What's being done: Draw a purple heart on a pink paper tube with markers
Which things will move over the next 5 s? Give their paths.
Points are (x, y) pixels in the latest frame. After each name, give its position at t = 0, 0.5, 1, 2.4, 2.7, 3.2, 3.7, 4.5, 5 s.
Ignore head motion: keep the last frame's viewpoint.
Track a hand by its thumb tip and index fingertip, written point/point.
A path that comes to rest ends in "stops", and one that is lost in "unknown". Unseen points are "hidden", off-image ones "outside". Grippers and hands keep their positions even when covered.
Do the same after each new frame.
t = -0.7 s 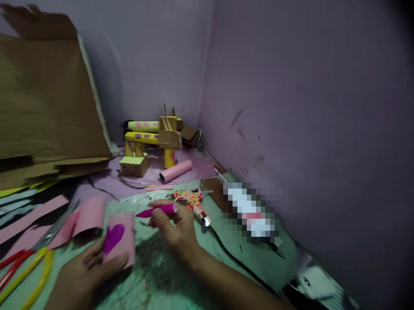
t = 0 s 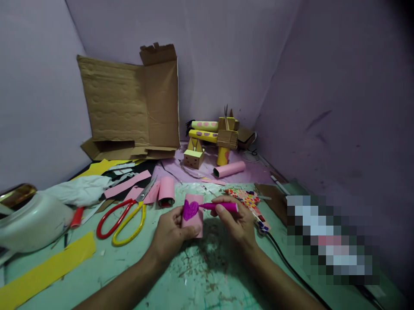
magenta marker: (219, 207) (221, 208) (220, 207) (220, 208) (220, 208) (220, 210) (218, 211) (232, 199) (222, 202)
left hand: (202, 229)/(199, 211) (202, 228)/(199, 210) (203, 230)/(202, 214) (203, 233)/(202, 213) (203, 232)/(203, 212) (206, 227)/(203, 212) (206, 223)/(201, 211) (202, 229)/(198, 210) (201, 219)/(200, 205)
right hand: (217, 206)/(213, 204) (219, 206)/(216, 204) (217, 207)/(213, 204) (218, 206)/(214, 204) (218, 207)/(214, 205) (217, 209)/(213, 207) (216, 211)/(211, 209) (221, 201)/(222, 189) (204, 212)/(213, 192)

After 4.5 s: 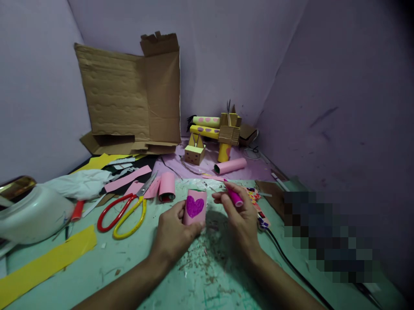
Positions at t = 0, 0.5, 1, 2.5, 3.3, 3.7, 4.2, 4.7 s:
magenta marker: (234, 195) (223, 197) (237, 191) (225, 204) (228, 204) (230, 202) (228, 202) (225, 205)
left hand: (202, 223)/(198, 205) (202, 214)/(201, 200) (208, 221)/(204, 212) (213, 226)/(208, 221) (212, 225)/(207, 218) stops
right hand: (222, 196)/(223, 185) (205, 207)/(214, 187) (231, 191)/(227, 185) (221, 201)/(215, 201) (224, 199)/(218, 202) (227, 199)/(222, 201) (225, 199)/(220, 201) (221, 201)/(216, 205)

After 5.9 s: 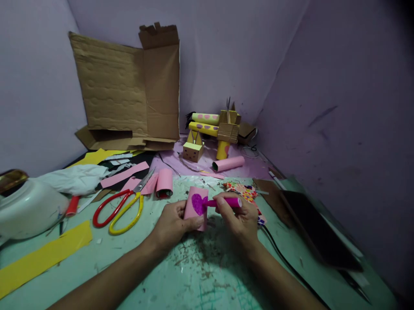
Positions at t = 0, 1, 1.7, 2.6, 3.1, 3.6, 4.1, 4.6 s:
right hand: (220, 197)/(214, 201) (217, 201)/(211, 202) (217, 202)/(210, 206) (214, 206)/(208, 206) (216, 205)/(210, 206) (218, 203)/(213, 199) stops

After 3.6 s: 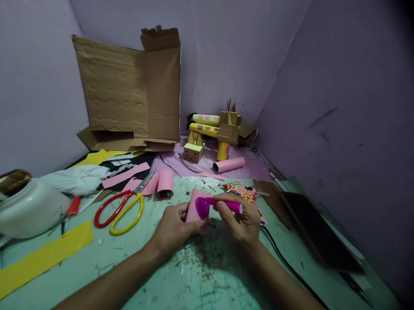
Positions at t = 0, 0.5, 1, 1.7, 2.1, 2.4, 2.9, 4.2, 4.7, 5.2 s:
short pink paper tube with purple heart: (198, 210) (198, 210) (198, 211) (194, 201) (193, 203) (198, 203) (206, 210) (203, 211) (202, 207) (203, 207)
magenta marker: (224, 205) (222, 204) (224, 204) (221, 195) (219, 194) (230, 191) (232, 193) (223, 192) (226, 191) (217, 192)
left hand: (213, 228)/(208, 216) (213, 228)/(208, 216) (212, 229)/(207, 217) (199, 220)/(200, 195) (198, 226)/(201, 196) (199, 219)/(201, 196) (210, 227)/(210, 201) (205, 229)/(207, 203) (201, 216)/(202, 195) (163, 178)/(155, 169)
right hand: (219, 204)/(213, 200) (217, 203)/(211, 200) (219, 201)/(214, 200) (206, 206)/(211, 184) (206, 210)/(210, 187) (209, 206)/(221, 179) (208, 209)/(221, 181) (218, 213)/(212, 186) (207, 208)/(215, 182) (199, 225)/(207, 182)

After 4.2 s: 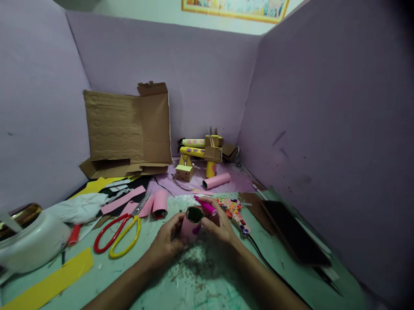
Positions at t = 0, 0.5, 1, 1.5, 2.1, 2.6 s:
short pink paper tube with purple heart: (191, 224) (192, 221) (193, 221) (193, 221) (195, 215) (174, 180)
magenta marker: (206, 206) (210, 205) (203, 206) (210, 201) (209, 199) (185, 170)
left hand: (194, 240)/(196, 217) (192, 230)/(192, 211) (158, 199)/(151, 191) (152, 194)/(146, 186) (158, 201)/(157, 193) (160, 209)/(162, 200)
right hand: (202, 223)/(199, 202) (195, 221)/(202, 198) (190, 238)/(195, 199) (199, 226)/(203, 196) (193, 217)/(201, 192) (173, 178)/(180, 165)

